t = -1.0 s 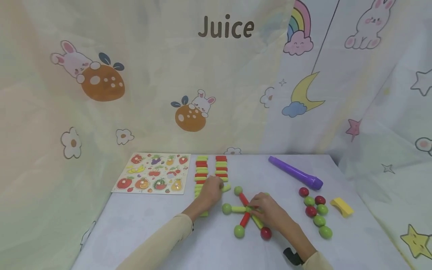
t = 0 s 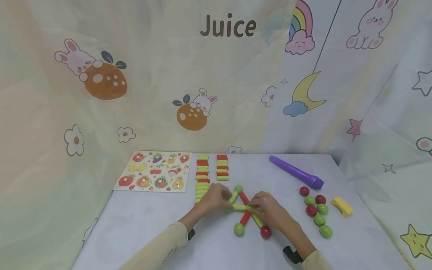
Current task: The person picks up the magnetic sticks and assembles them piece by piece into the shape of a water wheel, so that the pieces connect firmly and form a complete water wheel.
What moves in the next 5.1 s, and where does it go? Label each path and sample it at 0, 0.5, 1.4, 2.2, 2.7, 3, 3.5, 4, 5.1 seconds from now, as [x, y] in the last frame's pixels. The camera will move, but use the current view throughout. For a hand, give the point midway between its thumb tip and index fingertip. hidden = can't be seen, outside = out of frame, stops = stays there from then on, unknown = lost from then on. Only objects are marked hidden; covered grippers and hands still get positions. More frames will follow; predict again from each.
green magnetic stick: [234, 197] [240, 192] [248, 191] [249, 191] [249, 192] [249, 193] [256, 195] hidden hidden
green magnetic stick: [223, 178] [223, 178] [223, 178] [231, 195] [233, 197] [234, 201] [241, 194] [244, 192] [252, 192]
red magnetic stick: [223, 175] [223, 175] [223, 175] [223, 175] [223, 175] [223, 175] [223, 175] [223, 175] [234, 196]
left hand: [235, 203] [235, 197] [221, 178] [229, 197] [232, 201] [235, 206] [237, 197] [222, 174] [235, 201]

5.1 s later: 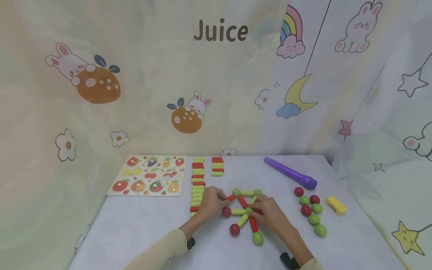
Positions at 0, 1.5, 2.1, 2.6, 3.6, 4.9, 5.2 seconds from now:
red magnetic stick: [229, 198] [239, 192] [241, 192] [242, 192] [242, 193] hidden hidden
green magnetic stick: [217, 174] [217, 174] [218, 174] [220, 180] [227, 199] [239, 193] [239, 192]
left hand: [231, 202] [231, 194] [216, 174] [219, 184] [228, 201] [226, 186] [219, 172]

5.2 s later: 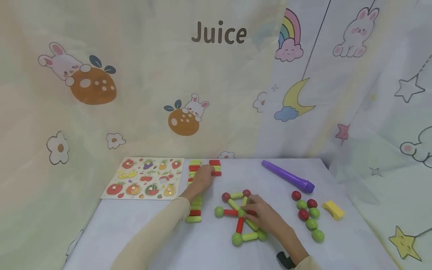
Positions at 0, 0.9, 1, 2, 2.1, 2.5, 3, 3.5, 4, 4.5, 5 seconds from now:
green magnetic stick: [250, 237] [250, 237] [250, 237] [249, 237] [249, 238] [249, 237] [236, 235] [226, 228] stops
green magnetic stick: hidden hidden hidden hidden hidden hidden [257, 237] [246, 239] stops
green magnetic stick: [236, 196] [238, 196] [238, 196] [239, 196] [239, 196] [239, 196] [247, 198] hidden hidden hidden hidden
red magnetic stick: [216, 173] [221, 192] [222, 197] [225, 203] [225, 203] [224, 205] [232, 199] [240, 197] stops
green magnetic stick: [217, 170] [217, 170] [217, 170] [217, 170] [217, 170] [217, 170] [217, 170] [217, 170] [218, 171] [221, 188] [225, 201]
left hand: [216, 175] [221, 194] [221, 200] [227, 211] [228, 212] [229, 214] [226, 203] [225, 186] [216, 176] [221, 191] [226, 206]

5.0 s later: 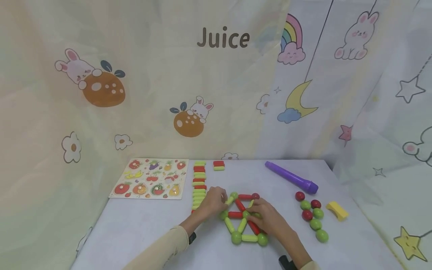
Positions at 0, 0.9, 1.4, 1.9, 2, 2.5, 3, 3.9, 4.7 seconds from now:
green magnetic stick: [200, 219] [200, 219] [200, 219] [200, 219] [200, 219] [200, 219] [201, 218] [246, 210] [246, 208]
left hand: [230, 206] [229, 209] [230, 212] [227, 216] [225, 218] [203, 214] [200, 220] [249, 214] [249, 210]
right hand: [247, 217] [247, 218] [247, 217] [266, 219] [265, 218] [270, 216] [286, 220] [315, 234] [316, 226]

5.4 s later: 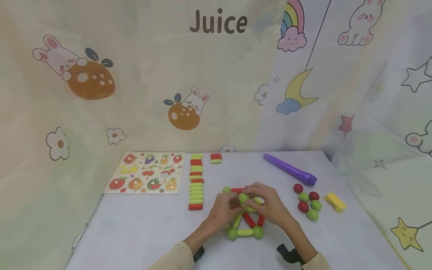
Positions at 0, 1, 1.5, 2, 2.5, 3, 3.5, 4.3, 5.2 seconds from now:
green magnetic stick: [216, 161] [217, 161] [221, 169] [235, 202] [240, 206] stops
red magnetic stick: [216, 157] [216, 157] [216, 157] [216, 157] [216, 157] [216, 157] [218, 159] [219, 177] [231, 222]
left hand: [248, 206] [213, 162] [220, 172] [235, 208] [242, 213] [214, 161] [217, 160] [216, 181] [234, 228]
right hand: [244, 200] [242, 208] [242, 209] [243, 208] [243, 207] [257, 205] [261, 205] [261, 205] [258, 209]

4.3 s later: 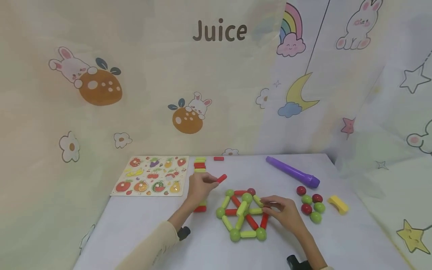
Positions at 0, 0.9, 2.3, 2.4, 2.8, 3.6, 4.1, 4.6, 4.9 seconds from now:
red magnetic stick: [221, 178] [234, 222] [236, 228] [236, 228] [236, 227] [235, 229] [236, 230] [236, 230] [240, 231]
green magnetic ball: [316, 218] [316, 218] [317, 220] [317, 221] [260, 217] [236, 221] [235, 223] [236, 222] [241, 222]
left hand: [219, 183] [237, 228] [239, 233] [239, 233] [240, 232] [240, 231] [241, 221] [226, 219] [227, 222]
right hand: [263, 206] [261, 211] [316, 222] [317, 222] [263, 219] [235, 225] [235, 227] [259, 231] [264, 231]

